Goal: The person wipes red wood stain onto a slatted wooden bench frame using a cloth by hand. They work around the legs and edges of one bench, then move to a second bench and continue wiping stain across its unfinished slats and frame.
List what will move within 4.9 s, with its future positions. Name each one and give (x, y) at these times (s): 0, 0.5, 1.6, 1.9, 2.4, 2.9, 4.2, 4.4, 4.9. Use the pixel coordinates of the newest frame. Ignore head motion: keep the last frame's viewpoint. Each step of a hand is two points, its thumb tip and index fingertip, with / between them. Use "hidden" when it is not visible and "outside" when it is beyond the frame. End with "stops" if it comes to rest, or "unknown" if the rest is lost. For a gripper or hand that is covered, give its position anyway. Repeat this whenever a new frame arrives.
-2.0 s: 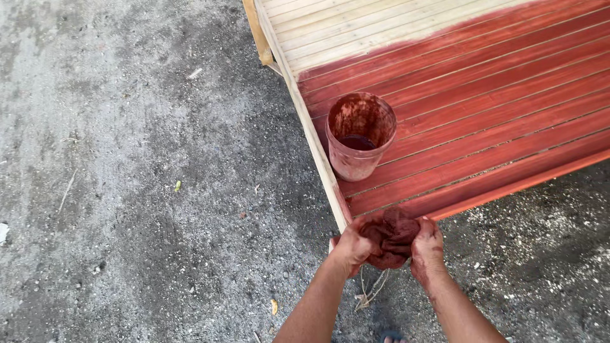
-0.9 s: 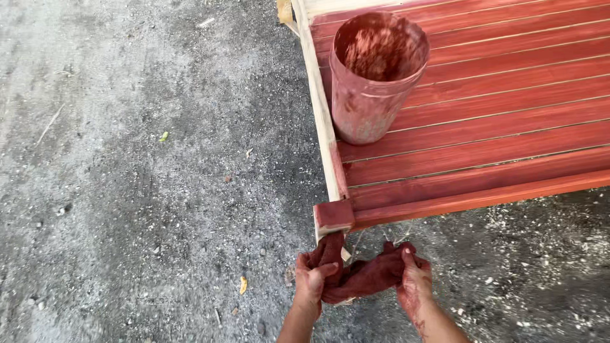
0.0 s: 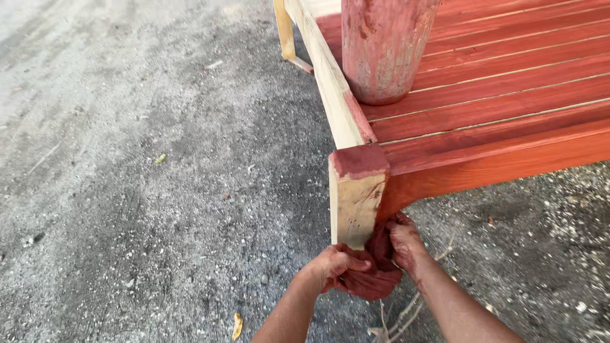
red-stained cloth: (375, 272) (371, 270) (357, 269) (377, 252) (378, 248) (375, 258) (354, 278) (356, 289) (354, 279)
left hand: (369, 266)/(369, 260) (377, 265)/(364, 265) (356, 277)/(345, 263) (369, 269)/(353, 252) (368, 268)/(350, 242) (369, 280)/(355, 251) (337, 296)/(342, 270) (338, 304)/(344, 277) (339, 291)/(345, 271)
right hand: (376, 215)/(371, 202) (374, 211)/(366, 201) (361, 217)/(353, 207) (391, 205)/(385, 199) (386, 200)/(383, 190) (394, 207)/(393, 205) (358, 231)/(351, 223) (356, 248)/(352, 245) (351, 231)/(343, 221)

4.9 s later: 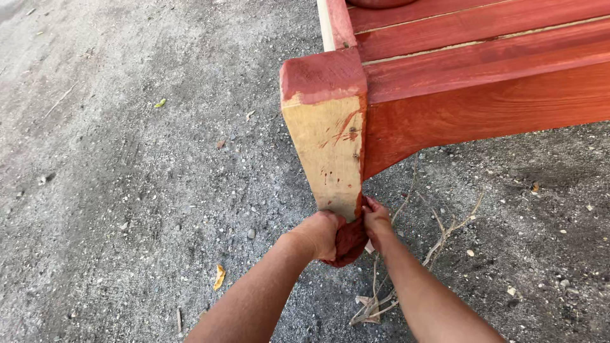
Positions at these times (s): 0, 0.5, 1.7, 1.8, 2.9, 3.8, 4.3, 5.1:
red-stained cloth: (349, 242) (346, 256) (344, 235) (340, 227) (325, 210) (352, 89) (342, 169) (327, 167)
left hand: (332, 254)/(341, 233) (318, 258)/(334, 238) (318, 249)/(328, 231) (308, 240)/(322, 219) (305, 215)/(303, 187) (300, 125)/(319, 58) (322, 196)/(335, 158) (256, 110)/(259, 104)
right hand: (350, 189)/(341, 176) (356, 217)/(347, 207) (357, 181)/(353, 171) (362, 173)/(357, 162) (347, 198)/(337, 180) (382, 102)/(392, 57) (361, 184)/(353, 156) (316, 190)/(305, 167)

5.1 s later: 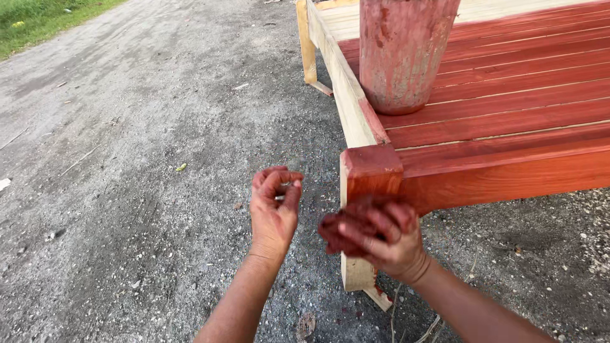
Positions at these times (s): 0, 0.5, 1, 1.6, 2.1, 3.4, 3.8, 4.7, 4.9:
red-stained cloth: (353, 229) (359, 263) (344, 218) (353, 274) (346, 235) (359, 278) (361, 304) (324, 297) (332, 292)
left hand: (296, 182)/(299, 178) (306, 220)/(306, 211) (311, 227)/(308, 218) (291, 248)/(289, 238) (293, 248)/(292, 237) (359, 274)/(345, 254) (355, 301)/(348, 276) (331, 294)/(319, 264) (339, 297)/(325, 264)
right hand: (342, 249)/(338, 228) (355, 280)/(346, 259) (345, 240)/(339, 224) (351, 287)/(331, 279) (364, 249)/(347, 242) (375, 297)/(360, 266) (379, 275)/(379, 276) (329, 269)/(315, 266) (337, 264)/(330, 253)

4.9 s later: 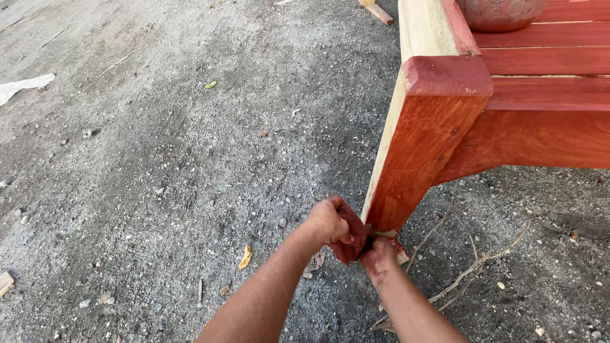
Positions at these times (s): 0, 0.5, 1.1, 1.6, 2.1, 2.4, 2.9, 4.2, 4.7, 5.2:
red-stained cloth: (350, 236) (353, 228) (368, 238) (359, 234) (373, 189) (375, 157) (397, 158) (488, 155) (420, 122) (392, 176)
left hand: (356, 242)/(348, 208) (342, 233)/(336, 193) (366, 242)/(357, 206) (356, 238)/(346, 199) (365, 187)/(361, 155) (359, 155)/(358, 122) (377, 137)/(383, 112) (399, 163)/(412, 132) (350, 130)/(354, 116) (321, 129)/(334, 123)
right hand: (361, 210)/(356, 198) (377, 205)/(370, 188) (392, 224)/(379, 211) (388, 220)/(371, 199) (412, 170)/(406, 161) (438, 142)/(431, 136) (458, 188)/(406, 169) (464, 161)/(514, 118) (385, 179)/(398, 131) (402, 200)/(400, 201)

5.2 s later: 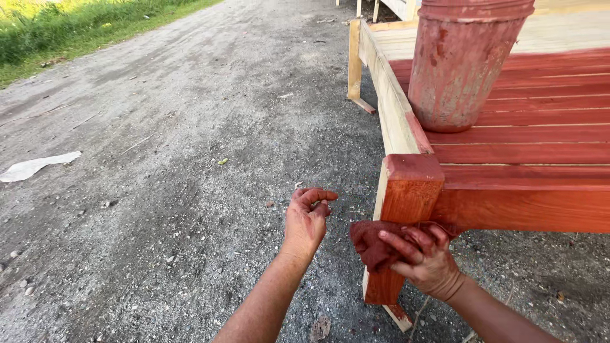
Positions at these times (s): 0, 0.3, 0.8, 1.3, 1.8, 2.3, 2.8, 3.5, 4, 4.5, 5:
red-stained cloth: (386, 244) (397, 188) (398, 147) (407, 170) (404, 222) (396, 231) (382, 296) outside outside (388, 329) (402, 308)
left hand: (324, 204)/(334, 198) (316, 202)/(324, 191) (327, 196)/(338, 179) (326, 200)/(341, 185) (310, 203)/(326, 187) (320, 207)/(336, 191) (302, 224)/(317, 212) (310, 222)/(325, 210) (306, 221)/(320, 208) (309, 214)/(322, 201) (343, 200)/(357, 189)
right hand: (397, 266)/(396, 267) (406, 215)/(412, 224) (391, 162)/(401, 126) (421, 197)/(411, 173) (417, 246)/(408, 233) (399, 251)/(387, 249) (385, 309)/(363, 304) outside/(383, 328) (400, 315)/(382, 310) (382, 295)/(367, 296) (401, 274)/(381, 273)

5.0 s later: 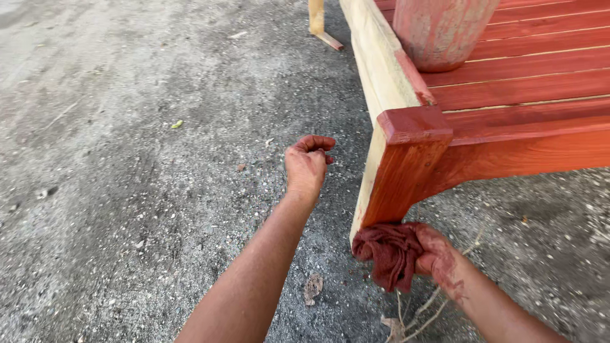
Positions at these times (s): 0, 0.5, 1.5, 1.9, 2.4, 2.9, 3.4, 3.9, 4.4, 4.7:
red-stained cloth: (389, 252) (429, 232) (417, 83) (334, 55) (351, 15) (350, 32) (348, 45) outside outside outside
red-stained plastic bucket: (442, 30) (442, 30) (442, 30) (442, 30) (484, 122) (549, 67) (520, 71) (501, 95) hidden hidden
left hand: (322, 153)/(336, 140) (326, 154)/(337, 139) (433, 123)/(398, 59) (341, 49)/(325, 37) (342, 2)/outside (355, 26)/(333, 33) (349, 43)/(331, 35) (354, 7)/outside (341, 1)/outside outside
right hand: (386, 221)/(366, 223) (445, 191)/(418, 197) (456, 93)/(424, 96) (426, 19)/(389, 71) (441, 134)/(429, 128) (511, 89)/(504, 88) (557, 46)/(536, 48) (463, 90)/(448, 106) (457, 84)/(445, 94) (407, 62)/(399, 72)

